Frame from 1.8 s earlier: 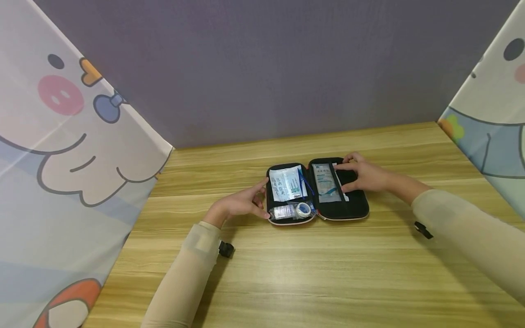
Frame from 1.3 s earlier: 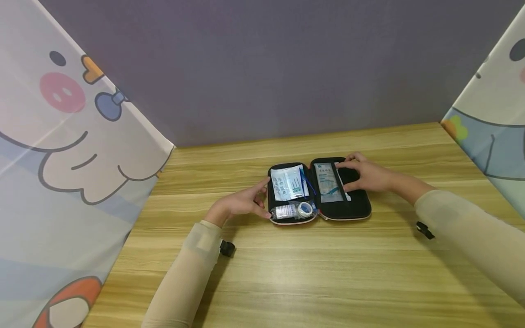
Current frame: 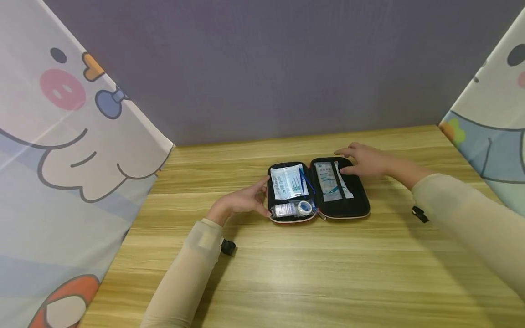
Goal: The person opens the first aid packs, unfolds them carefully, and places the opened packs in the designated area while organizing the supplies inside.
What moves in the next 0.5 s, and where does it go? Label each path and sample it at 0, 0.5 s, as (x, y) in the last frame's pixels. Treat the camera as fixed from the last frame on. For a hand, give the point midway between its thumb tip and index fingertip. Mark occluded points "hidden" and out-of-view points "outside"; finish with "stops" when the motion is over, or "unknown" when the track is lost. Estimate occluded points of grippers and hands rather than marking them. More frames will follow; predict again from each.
right hand: (340, 162) (311, 152)

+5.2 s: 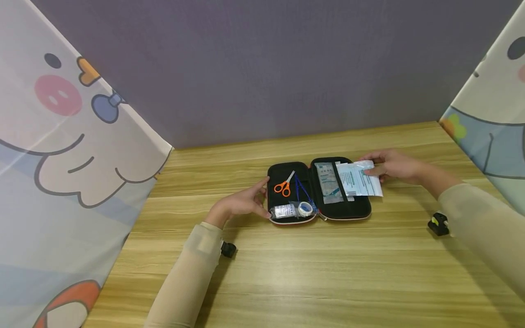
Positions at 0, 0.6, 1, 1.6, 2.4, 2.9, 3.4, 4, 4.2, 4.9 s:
white and blue gauze packet: (359, 179) (355, 181) (350, 178) (344, 176) (337, 178) (336, 179) (333, 178) (333, 177) (333, 178) (337, 175)
right hand: (363, 169) (355, 172) (349, 167) (339, 165) (346, 181) (347, 185) (346, 181) (346, 183) (347, 183) (315, 171)

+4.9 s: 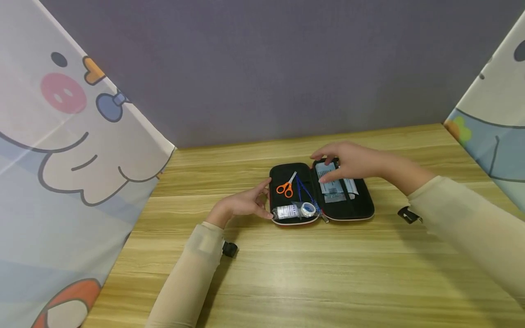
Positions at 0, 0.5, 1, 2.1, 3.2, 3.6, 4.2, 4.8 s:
wrapped white tape roll: (308, 210) (308, 210) (308, 209) (311, 200) (363, 190) (369, 194) (360, 204) (358, 205)
right hand: (316, 171) (308, 204) (309, 215) (312, 207) (365, 196) (372, 199) (362, 208) (369, 207)

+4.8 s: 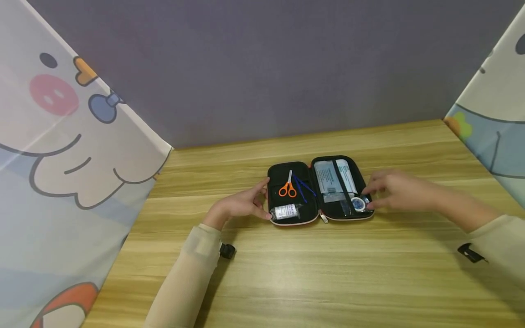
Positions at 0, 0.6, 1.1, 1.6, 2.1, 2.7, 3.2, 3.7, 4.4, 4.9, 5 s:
wrapped white tape roll: (358, 204) (353, 205) (346, 207) stops
right hand: (368, 206) (364, 209) (358, 210) (357, 207) (358, 209) (357, 209) (357, 208) (361, 212) (359, 211) (358, 199) (353, 194)

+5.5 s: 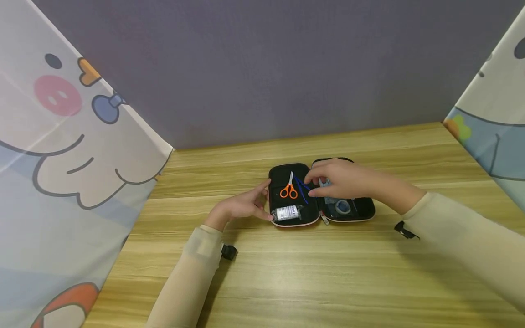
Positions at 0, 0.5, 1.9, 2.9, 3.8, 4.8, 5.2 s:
wrapped white bandage roll: (287, 213) (287, 213) (293, 197) (293, 196) (295, 207) (296, 213) (297, 213)
right hand: (309, 194) (288, 218) (297, 200) (293, 195) (296, 210) (295, 212) (294, 187)

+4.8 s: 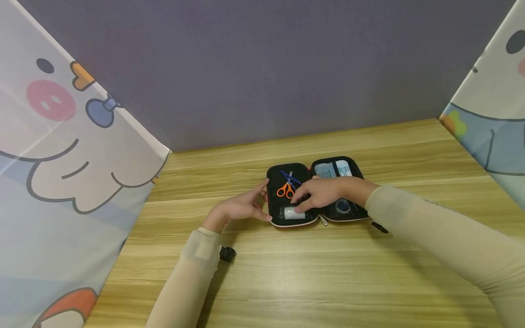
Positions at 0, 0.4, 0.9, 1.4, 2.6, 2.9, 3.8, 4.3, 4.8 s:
blue plastic tweezers: (290, 178) (290, 178) (291, 180) (290, 180) (286, 186) (287, 191) (286, 191) (286, 187) (286, 184)
right hand: (293, 211) (291, 186) (294, 188) (295, 189) (291, 193) (292, 196) (291, 196) (291, 191) (293, 186)

